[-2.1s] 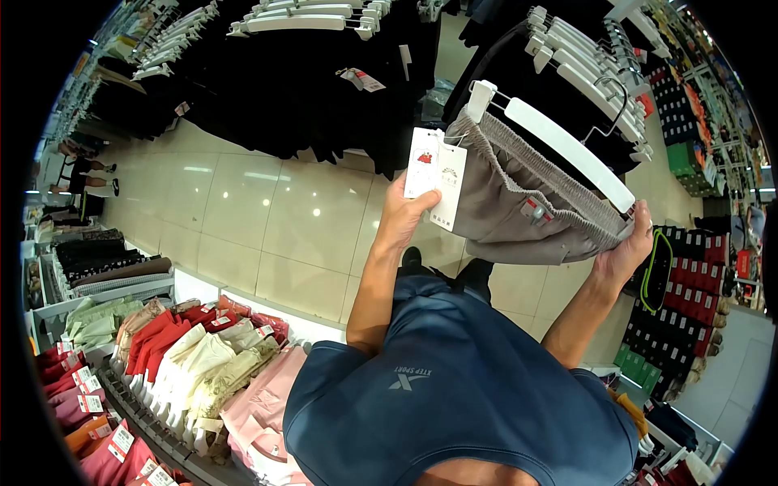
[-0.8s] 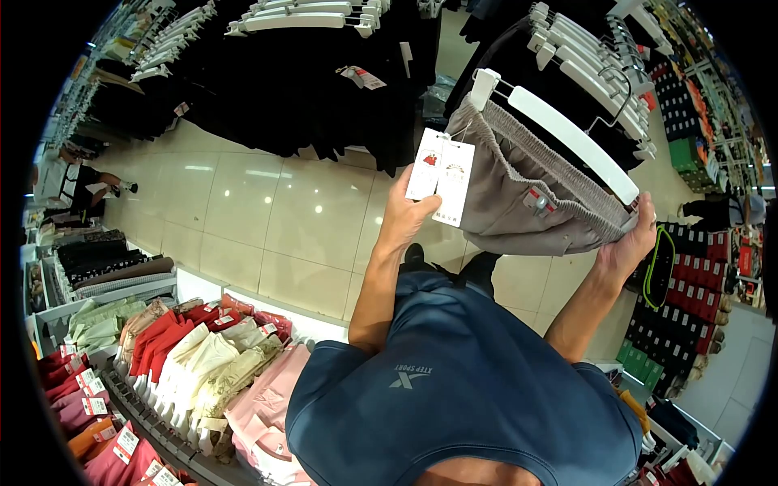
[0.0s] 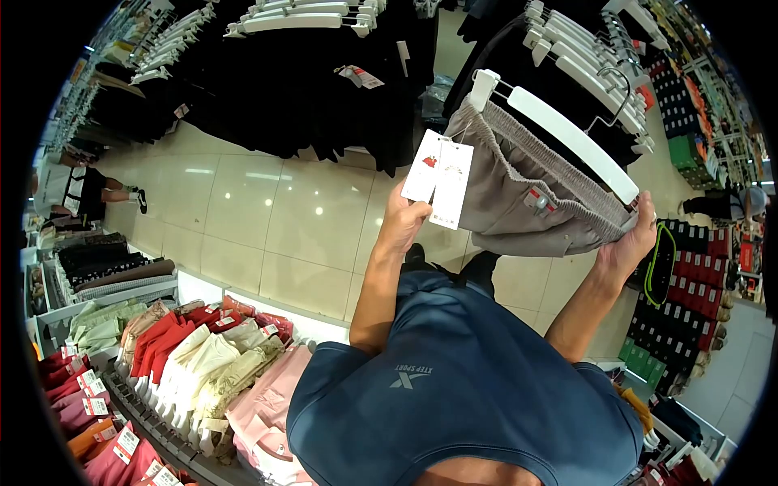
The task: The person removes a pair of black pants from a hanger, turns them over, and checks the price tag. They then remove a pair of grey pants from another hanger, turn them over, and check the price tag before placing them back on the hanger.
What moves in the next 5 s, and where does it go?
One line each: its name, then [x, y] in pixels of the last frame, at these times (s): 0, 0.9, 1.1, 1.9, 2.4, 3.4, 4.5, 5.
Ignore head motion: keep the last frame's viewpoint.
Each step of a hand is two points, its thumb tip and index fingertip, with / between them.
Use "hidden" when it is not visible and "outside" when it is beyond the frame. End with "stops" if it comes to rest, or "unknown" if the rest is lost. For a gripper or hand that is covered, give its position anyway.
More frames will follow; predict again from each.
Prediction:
left hand: [430, 208]/[437, 175] [398, 182]/[438, 171] [401, 186]/[438, 172] [403, 187]/[439, 176] [406, 187]/[440, 172] [401, 182]/[439, 173] [440, 193]/[444, 160] [484, 216]/[485, 195]

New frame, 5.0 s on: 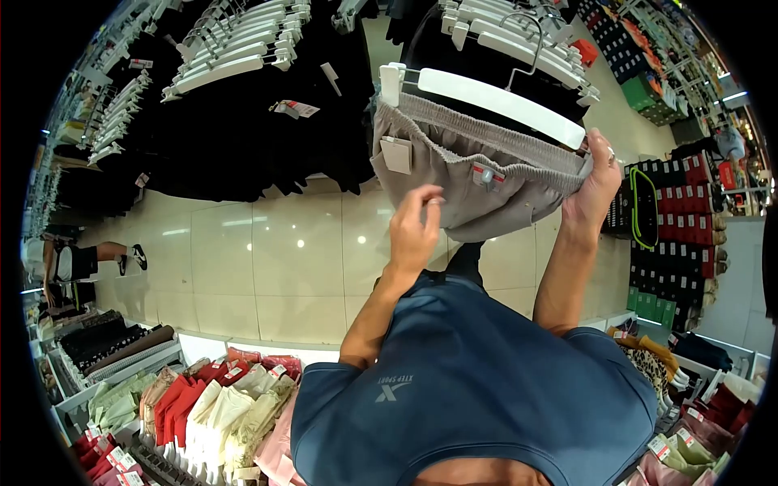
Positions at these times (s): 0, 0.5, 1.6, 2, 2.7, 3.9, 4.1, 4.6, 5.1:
left hand: [438, 209]/[433, 188] [475, 176]/[468, 169] [441, 177]/[425, 162] [476, 191]/[470, 185] [397, 145]/[394, 149] [387, 126]/[385, 133] [383, 127]/[382, 133] [376, 133]/[375, 136] [373, 133]/[377, 135]

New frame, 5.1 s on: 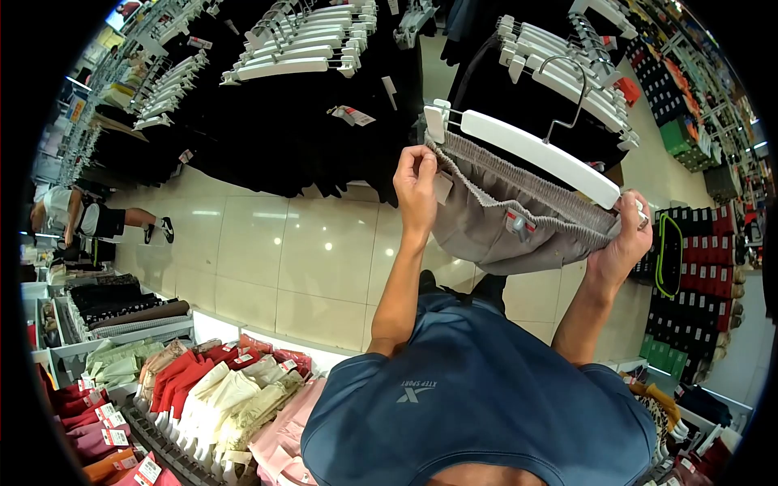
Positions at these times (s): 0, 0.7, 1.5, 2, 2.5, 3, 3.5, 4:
grey pants on white clip hanger: [519, 207] [522, 209] [492, 209] [475, 227] [486, 221] [496, 245] [507, 248] [502, 239]
left hand: [430, 155]/[433, 158] [475, 192]/[455, 190] [462, 235]/[465, 189] [466, 261]/[467, 220] [421, 212]/[428, 232] [468, 243]/[467, 227] [475, 280]/[481, 270] [486, 287]/[496, 262]
right hand: [629, 195]/[626, 189] [627, 195]/[623, 187] [611, 201]/[606, 197] [594, 203]/[584, 197] [589, 205]/[589, 195] [561, 232]/[565, 216] [560, 186]/[566, 166] [521, 206]/[546, 176]

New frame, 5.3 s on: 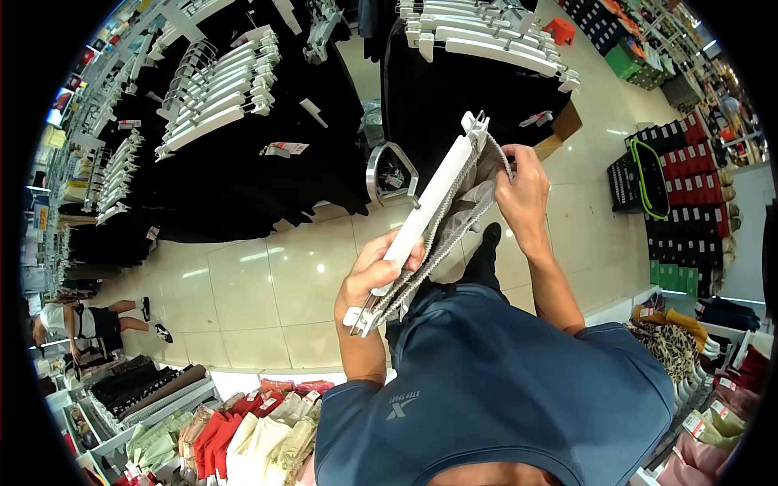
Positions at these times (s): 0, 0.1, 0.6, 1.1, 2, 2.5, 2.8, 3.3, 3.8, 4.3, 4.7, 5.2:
grey pants on white clip hanger: [444, 219] [443, 220] [448, 251] [433, 271] [432, 210] [409, 222] [411, 226] [409, 224] [424, 207] [405, 191] [388, 192] [370, 241]
left hand: [391, 270]/[419, 250] [393, 274]/[421, 252] [406, 316]/[422, 287] [396, 274]/[415, 259] [374, 192]/[373, 193] [341, 199]/[342, 182] [343, 209]/[338, 184] [339, 206]/[338, 181] [376, 205]/[356, 199] [399, 204]/[423, 189] [393, 214]/[396, 203] [341, 242]/[352, 249]
right hand: [505, 167]/[506, 151] [500, 171]/[501, 153] [504, 218]/[498, 165] [520, 219]/[520, 206] [493, 216]/[511, 205] [486, 225]/[504, 212] [491, 224]/[507, 206] [487, 229]/[505, 212] [489, 205]/[506, 191] [447, 230]/[462, 215] [436, 316]/[425, 253] [477, 160]/[505, 95]

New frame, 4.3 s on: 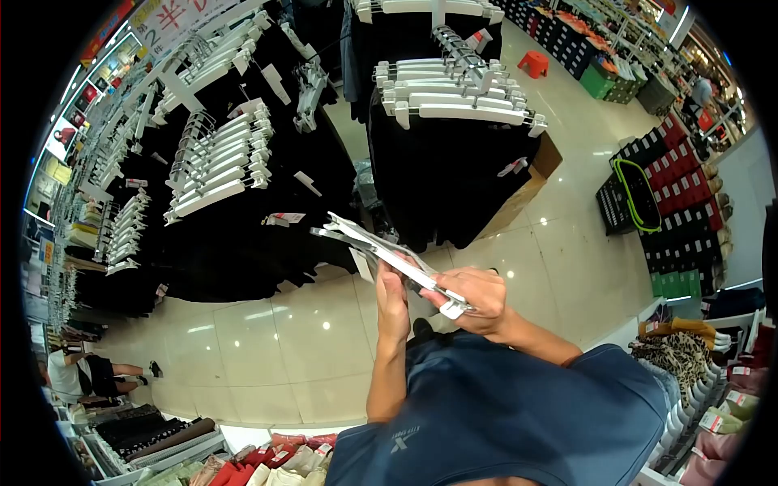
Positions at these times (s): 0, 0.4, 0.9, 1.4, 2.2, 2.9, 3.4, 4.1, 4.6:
grey pants on white clip hanger: [389, 261] [374, 263] [359, 309] [386, 303] [415, 192] [466, 168] [491, 192] [466, 231] [455, 225]
left hand: [384, 274]/[406, 255] [379, 283]/[383, 271] [335, 312]/[346, 316] [320, 255]/[360, 277] [366, 259]/[348, 255] [376, 252]/[393, 227] [327, 271]/[331, 262] [330, 291]/[329, 281] [350, 294]/[353, 311]
right hand: [427, 292]/[438, 278] [423, 366]/[409, 314] [449, 226]/[467, 165] [423, 232]/[431, 210] [497, 131]/[507, 127] [580, 155]/[583, 149] [634, 172]/[632, 171] [587, 193]/[590, 193] [549, 200]/[549, 202]

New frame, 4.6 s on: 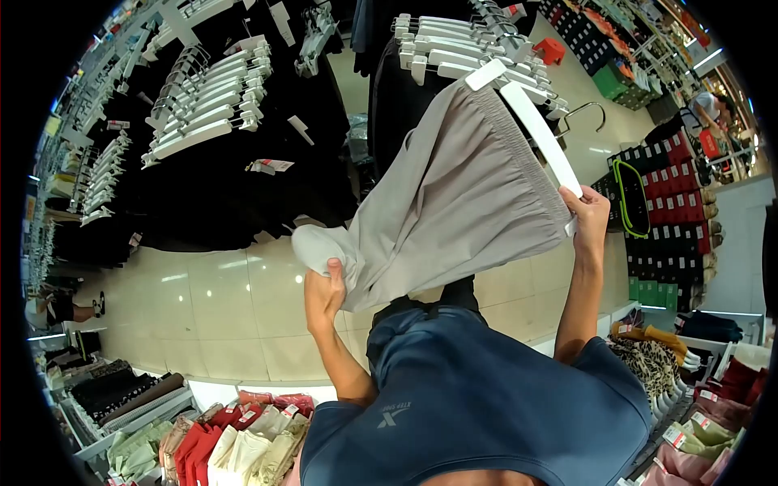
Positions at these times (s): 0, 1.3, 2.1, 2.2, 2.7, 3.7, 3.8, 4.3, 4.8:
grey pants on white clip hanger: [462, 194] [395, 236] [471, 287] [482, 270] [519, 181] [523, 111] [517, 115] [464, 163] [456, 155]
left hand: [337, 254]/[336, 272] [394, 260]/[391, 247] [424, 298]/[426, 287] [427, 285]/[428, 270] [445, 195]/[432, 182] [436, 97]/[423, 104] [416, 112]/[409, 119] [421, 239]/[422, 237] [427, 243]/[426, 243]
right hand: [563, 187]/[561, 189] [404, 310]/[414, 283] [498, 283]/[516, 269] [510, 279]/[527, 267] [562, 201]/[579, 194] [554, 111]/[566, 107] [556, 111]/[564, 104] [534, 163]/[530, 152] [517, 231]/[516, 233]

